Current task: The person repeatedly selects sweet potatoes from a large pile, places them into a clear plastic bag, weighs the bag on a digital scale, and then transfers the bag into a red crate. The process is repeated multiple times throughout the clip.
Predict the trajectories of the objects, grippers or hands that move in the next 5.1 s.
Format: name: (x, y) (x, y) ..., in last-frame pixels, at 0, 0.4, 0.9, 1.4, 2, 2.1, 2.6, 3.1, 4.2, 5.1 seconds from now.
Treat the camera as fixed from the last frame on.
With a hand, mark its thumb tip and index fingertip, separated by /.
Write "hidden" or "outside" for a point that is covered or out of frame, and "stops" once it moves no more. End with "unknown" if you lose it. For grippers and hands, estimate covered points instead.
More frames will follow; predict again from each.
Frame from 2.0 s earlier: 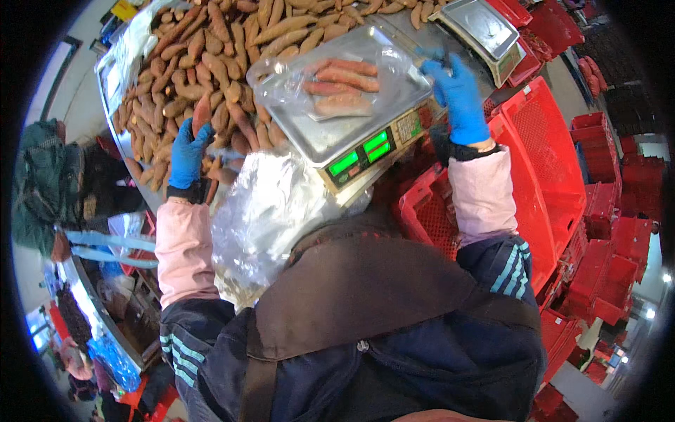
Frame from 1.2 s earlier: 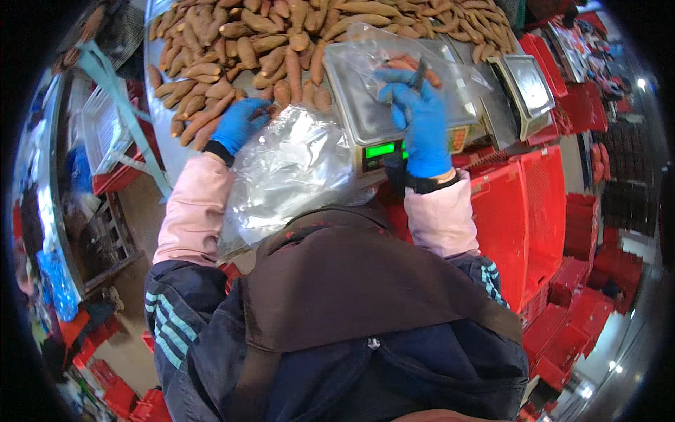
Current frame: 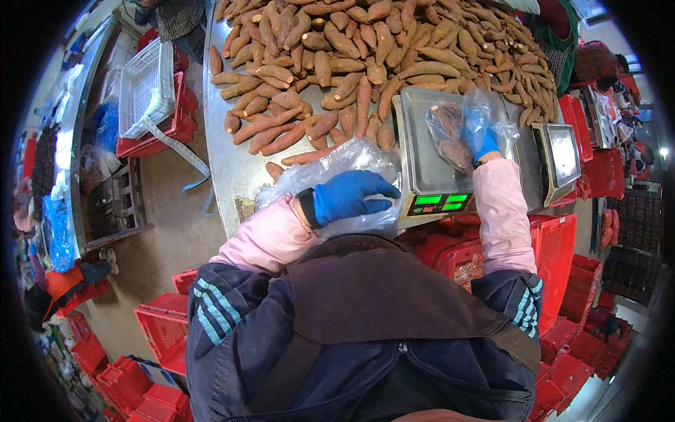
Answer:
small knife: hidden hidden (572, 161) hidden hidden hidden hidden (343, 137) (355, 149) hidden
long reddish sweet potato: (451, 121) (457, 118) (504, 132) (350, 110) (350, 110) (350, 110) (350, 110) (350, 110) (350, 110) hidden
thick tan sweet potato: (443, 57) (443, 57) (443, 57) (443, 57) (450, 63) (447, 63) (355, 120) (320, 168) (331, 159) (419, 132)
left hand: (385, 204)/(395, 193) (342, 172)/(350, 160) (322, 189)/(326, 168) (308, 164)/(317, 149) (439, 68)/(442, 57) (439, 68)/(436, 60) (353, 145)/(360, 134) (325, 197)/(323, 175) (344, 195)/(332, 150) (390, 186)/(394, 132)
right hand: (463, 112)/(466, 101) (464, 123)/(464, 107) (541, 148)/(553, 132) (388, 160)/(383, 150) (382, 191)/(375, 181) (386, 187)/(378, 180) (402, 146)/(395, 133) (355, 147)/(349, 131) (350, 149)/(348, 133) (396, 176)/(402, 138)

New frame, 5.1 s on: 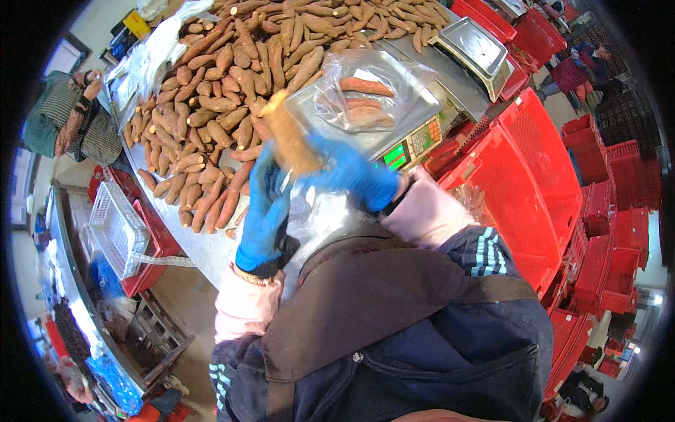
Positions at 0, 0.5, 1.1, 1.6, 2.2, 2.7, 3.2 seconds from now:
clear plastic bag of sweet potatoes: (364, 97) (359, 100) (367, 102) (369, 104) (364, 103) (358, 117) (342, 130)
thick tan sweet potato: (290, 135) (355, 90) (369, 93) (369, 93) (369, 93) (358, 109) (340, 112)
left hand: (288, 195)/(271, 150) (320, 73)/(320, 58) (341, 81)/(308, 46) (330, 73)/(324, 76) (316, 66)/(329, 71) (303, 80)/(320, 77) (285, 111)/(305, 108)
right hand: (294, 183)/(286, 149) (375, 101)/(367, 83) (434, 62)/(427, 52) (414, 69)/(412, 76) (399, 86)/(406, 83) (413, 66)/(409, 71) (392, 58)/(385, 54)

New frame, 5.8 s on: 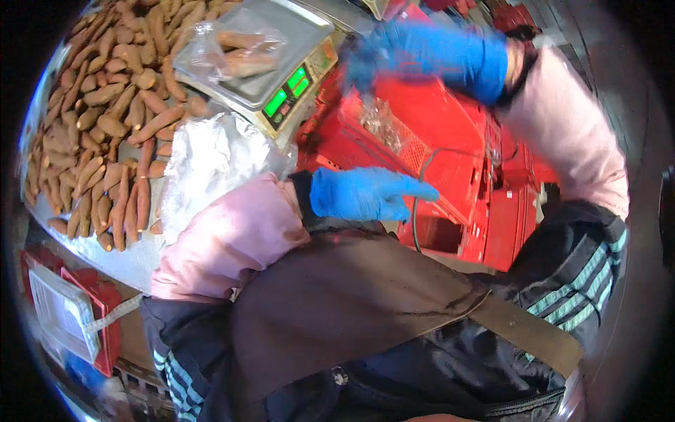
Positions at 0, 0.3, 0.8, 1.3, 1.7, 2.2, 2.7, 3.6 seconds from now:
clear plastic bag of sweet potatoes: (237, 53) (237, 53) (237, 53) (238, 50) (216, 56) (268, 16) (265, 42) (269, 46)
small knife: hidden hidden (321, 19) outside outside outside (351, 27) (327, 47)
thick tan sweet potato: (241, 40) (241, 40) (241, 40) (240, 41) (216, 63) (261, 19) (263, 34) (253, 34)
left hand: (410, 221)/(440, 198) (397, 227)/(422, 214) (224, 43)/(174, 16) (177, 56)/(184, 55) (91, 64)/(111, 51) outside (202, 62)/(203, 52) (254, 58)/(251, 57)
right hand: (405, 166)/(394, 163) (449, 221)/(439, 227) (303, 31)/(295, 38) (259, 31)/(263, 27) outside outside (330, 35)/(331, 29) (311, 56)/(307, 47)

